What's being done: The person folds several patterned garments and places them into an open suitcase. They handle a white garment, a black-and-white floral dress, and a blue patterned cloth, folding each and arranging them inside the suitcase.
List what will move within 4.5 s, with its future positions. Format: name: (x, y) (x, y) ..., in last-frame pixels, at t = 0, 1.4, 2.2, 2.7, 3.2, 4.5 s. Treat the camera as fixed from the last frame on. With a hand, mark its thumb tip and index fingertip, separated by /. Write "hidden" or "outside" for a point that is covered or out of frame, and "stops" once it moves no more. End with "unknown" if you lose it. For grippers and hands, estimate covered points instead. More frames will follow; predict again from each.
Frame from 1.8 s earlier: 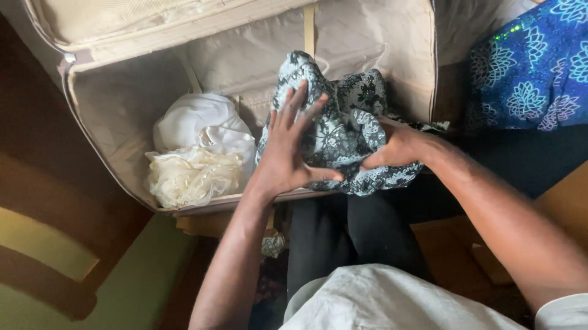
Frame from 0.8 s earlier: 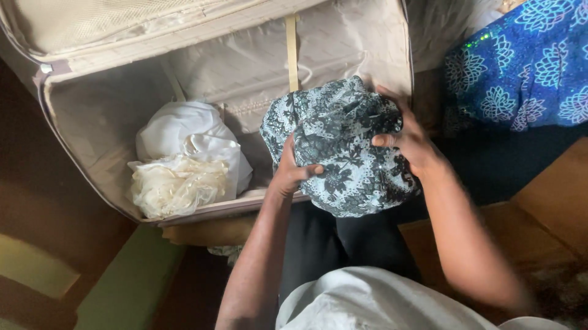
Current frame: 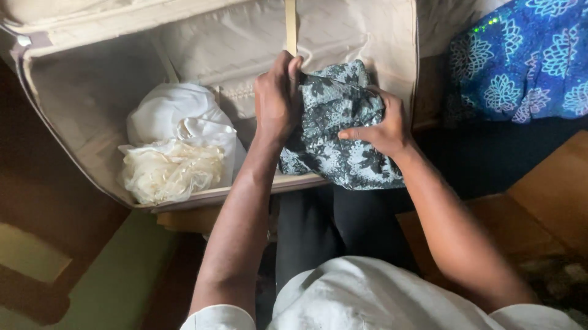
black-and-white floral dress: (342, 133) (345, 145) (341, 146) (331, 139) (341, 122) (323, 127)
left hand: (300, 62)/(296, 70) (324, 155)/(318, 131) (298, 136)/(297, 118) (291, 117)/(293, 112) (334, 178)/(329, 112) (308, 153)/(324, 116)
right hand: (342, 138)/(347, 105) (367, 159)/(401, 124) (388, 158)/(375, 104) (363, 113)/(384, 100) (351, 159)/(365, 117) (345, 163)/(349, 113)

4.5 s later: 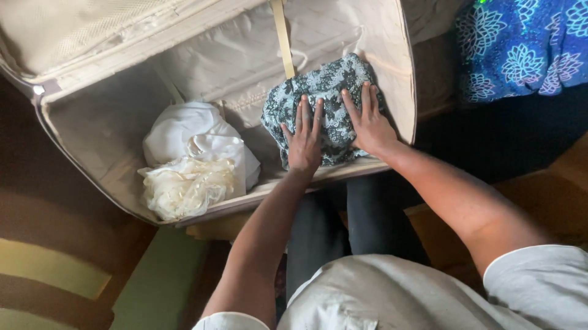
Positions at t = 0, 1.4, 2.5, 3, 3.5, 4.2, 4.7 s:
black-and-white floral dress: (322, 112) (318, 107) (322, 111) (318, 115) (331, 93) stops
left hand: (311, 142)/(319, 101) (329, 143)/(313, 88) (311, 148)/(310, 103) (322, 165)/(307, 108) (333, 147)/(309, 109) (367, 147)/(356, 144) outside/(583, 58)
right hand: (351, 145)/(345, 93) (355, 123)/(347, 90) (347, 147)/(338, 92) (346, 153)/(334, 90) (332, 139)/(347, 77) (361, 133)/(363, 118) (560, 73)/(557, 67)

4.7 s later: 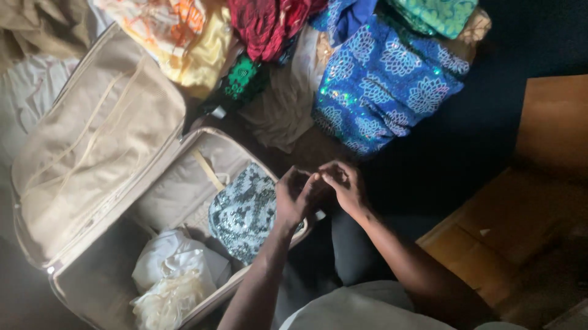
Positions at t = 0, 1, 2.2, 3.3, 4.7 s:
blue sequined floral cloth: (386, 87) (392, 92) (380, 92) (324, 117) (327, 131)
blue sequined floral blouse: (349, 16) (349, 16) (349, 16) (349, 16) (314, 44)
left hand: (314, 176)/(310, 175) (389, 83)/(382, 65) (364, 78)/(354, 63) (294, 97)/(284, 91) (328, 62)/(320, 60)
right hand: (323, 173)/(322, 170) (386, 71)/(388, 69) (385, 62)/(377, 64) (371, 50)/(372, 46) (333, 60)/(329, 64)

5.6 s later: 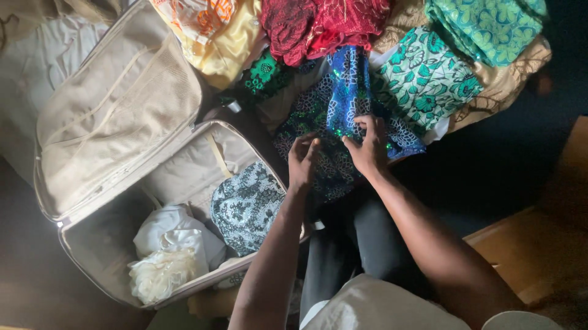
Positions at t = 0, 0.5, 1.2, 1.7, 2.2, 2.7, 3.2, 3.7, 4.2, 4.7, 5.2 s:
red gold-embroidered blouse: (317, 26) (317, 26) (317, 26) outside outside outside outside outside outside (308, 3) (311, 26)
left hand: (317, 141)/(315, 134) (355, 108)/(349, 102) outside outside outside outside (269, 12)/(261, 9) outside outside (254, 42)/(273, 45) (286, 44)/(295, 38)
right hand: (343, 137)/(356, 119) (368, 102)/(378, 86) outside outside outside outside (307, 33)/(285, 8) outside outside (336, 25)/outside (350, 46)/(342, 29)

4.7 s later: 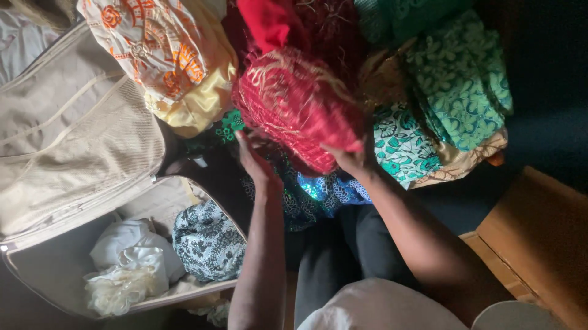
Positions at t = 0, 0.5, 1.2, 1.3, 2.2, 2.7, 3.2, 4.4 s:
red gold-embroidered blouse: (299, 101) (298, 119) (331, 144) (328, 141) (436, 173) (404, 119) (410, 122) (391, 92)
red gold-embroidered folded cloth: (331, 32) (331, 32) (331, 32) (331, 32) (331, 32) (331, 32) (331, 32) (232, 2)
left hand: (236, 135)/(256, 129) (270, 139)/(280, 122) (339, 186)/(324, 160) (354, 196)/(340, 168) (374, 133)/(402, 139) (363, 144)/(361, 145) (340, 150)/(345, 142) (290, 63)/(265, 46)
right hand: (321, 140)/(331, 114) (330, 157)/(327, 133) (457, 175)/(428, 106) (431, 183)/(414, 117) (463, 206)/(485, 165) (414, 140)/(440, 97) (393, 143)/(428, 86) (295, 38)/(318, 13)

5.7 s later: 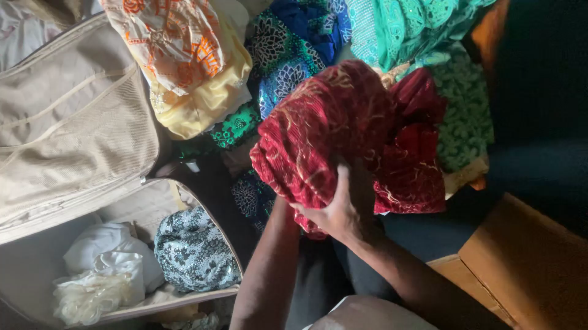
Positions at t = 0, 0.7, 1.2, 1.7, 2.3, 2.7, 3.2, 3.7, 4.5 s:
blue sequined floral blouse: (289, 60) (289, 60) (289, 60) (289, 60) (303, 112) (294, 143) (306, 161) (302, 166) (298, 213)
red gold-embroidered folded cloth: (322, 138) (398, 177) (420, 174) (419, 172) (402, 177) stops
left hand: (323, 126)/(333, 109) (356, 188)/(363, 181) (385, 187)/(378, 172) (377, 180)/(373, 173) (310, 183)/(305, 181) (317, 253)/(320, 245) (261, 187)/(275, 179) (282, 196)/(283, 188) (291, 249)/(293, 240)
right hand: (298, 203)/(337, 156) (371, 203)/(407, 170) (385, 187)/(410, 161) (378, 185)/(408, 157) (328, 214)/(332, 202) (313, 178)/(317, 158) (321, 226)/(313, 210) (316, 224)/(318, 198) (332, 244)/(319, 228)

